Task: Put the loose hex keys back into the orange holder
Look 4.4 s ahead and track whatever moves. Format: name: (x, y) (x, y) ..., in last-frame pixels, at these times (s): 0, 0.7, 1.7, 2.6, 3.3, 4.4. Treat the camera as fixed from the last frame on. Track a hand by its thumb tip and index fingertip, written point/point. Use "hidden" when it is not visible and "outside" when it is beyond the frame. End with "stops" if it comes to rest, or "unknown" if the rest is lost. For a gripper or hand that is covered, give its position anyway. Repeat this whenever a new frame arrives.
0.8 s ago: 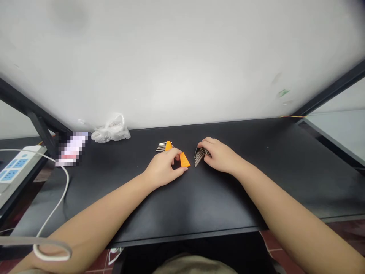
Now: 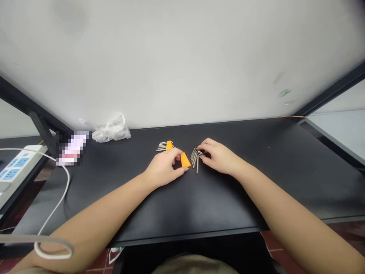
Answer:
bunch of silver hex keys: (196, 158) (194, 157) (194, 158) (193, 155) (194, 149) (194, 149)
right hand: (203, 157)/(197, 152) (202, 156)/(194, 149) (203, 157)/(193, 149) (204, 160)/(203, 163) stops

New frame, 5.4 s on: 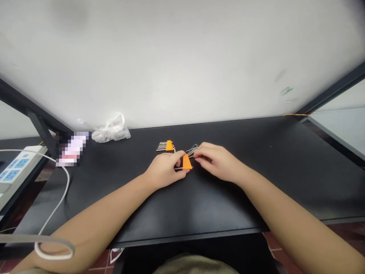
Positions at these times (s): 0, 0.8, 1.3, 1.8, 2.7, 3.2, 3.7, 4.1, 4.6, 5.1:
silver hex key: hidden hidden hidden hidden (198, 160) (190, 163) (189, 162) (188, 163) hidden hidden
left hand: (187, 171)/(185, 163) (184, 168)/(181, 161) (186, 170)/(182, 163) (184, 170)/(183, 164) (186, 171)/(182, 158) (187, 171)/(181, 160) (187, 171)/(182, 161) (189, 172)/(184, 161) (187, 170)/(183, 157) (186, 170)/(183, 156)
right hand: (201, 160)/(195, 161) (206, 162)/(204, 165) (203, 164)/(194, 167) (196, 168)/(189, 167) (207, 162)/(207, 164) (198, 166)/(192, 167) (200, 165)/(189, 166) (196, 166)/(186, 170) (203, 159)/(196, 154) (202, 158)/(195, 149)

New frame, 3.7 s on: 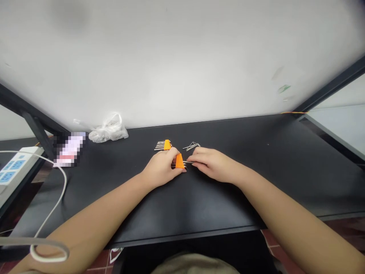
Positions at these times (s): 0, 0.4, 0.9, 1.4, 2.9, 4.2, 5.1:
right hand: (198, 164)/(187, 165) (194, 165)/(184, 169) (201, 158)/(194, 153) (200, 157)/(193, 149) (198, 162)/(191, 163) (195, 164)/(192, 162) (202, 150)/(197, 145)

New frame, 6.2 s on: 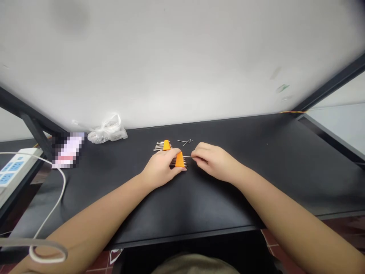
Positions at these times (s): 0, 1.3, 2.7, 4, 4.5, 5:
thin silver hex key: (184, 141) (191, 152) (189, 159) (191, 163) (190, 160) hidden
left hand: (184, 169)/(181, 155) (186, 173)/(184, 158) (185, 170)/(182, 157) (185, 170)/(184, 161) (190, 175)/(186, 159) (188, 172)/(184, 156)
right hand: (198, 159)/(195, 163) (200, 151)/(198, 154) (203, 166)/(201, 168) (207, 169)/(208, 172) (192, 160)/(195, 162) (192, 153)/(186, 141)

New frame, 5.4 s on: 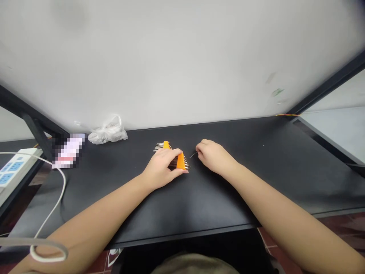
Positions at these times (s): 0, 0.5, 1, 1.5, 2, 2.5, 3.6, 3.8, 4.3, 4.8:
orange hex key holder: (180, 162) (179, 160) (181, 162) (181, 163) (183, 165) (182, 167) (206, 142) (210, 138) stops
orange hex key holder: (167, 145) (167, 145) (167, 145) (167, 145) (167, 145) (167, 145) (169, 152) (169, 153) (178, 157) (185, 157)
thin silver hex key: (193, 155) (192, 155) (191, 151) (189, 152) (186, 157) hidden hidden hidden hidden hidden
bunch of silver hex keys: (159, 147) (159, 147) (159, 147) (159, 147) (159, 147) (159, 147) (162, 153) (163, 154) (171, 159) (188, 156)
left hand: (187, 172)/(183, 156) (186, 169)/(181, 154) (188, 171)/(182, 157) (188, 172)/(181, 156) (190, 175)/(185, 159) (186, 174)/(181, 163) (170, 157)/(164, 150) (171, 159)/(165, 152) (177, 159)/(179, 160) (178, 161)/(182, 161)
right hand: (202, 152)/(199, 154) (201, 156)/(201, 154) (201, 152)/(199, 153) (199, 153)/(196, 157) (193, 157)/(187, 161) (185, 176)/(176, 153) (198, 153)/(195, 141) (188, 157)/(183, 146) (179, 164)/(174, 157) (188, 157)/(180, 151)

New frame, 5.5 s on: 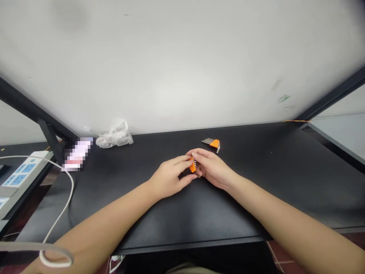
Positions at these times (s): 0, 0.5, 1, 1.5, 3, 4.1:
orange hex key holder: (192, 166) (189, 164) (188, 166) (188, 168) (174, 160) (168, 158)
bunch of silver hex keys: (194, 164) (183, 168) (183, 171) (192, 165) (186, 164) (188, 160)
left hand: (193, 177)/(196, 164) (196, 174)/(189, 160) (193, 174)/(188, 160) (193, 177)/(183, 168) (180, 165)/(174, 157) (176, 162)/(171, 155)
right hand: (193, 153)/(188, 156) (193, 151)/(188, 158) (190, 151)/(189, 160) (192, 155)/(193, 155) (182, 149)/(185, 154) (180, 151)/(186, 150)

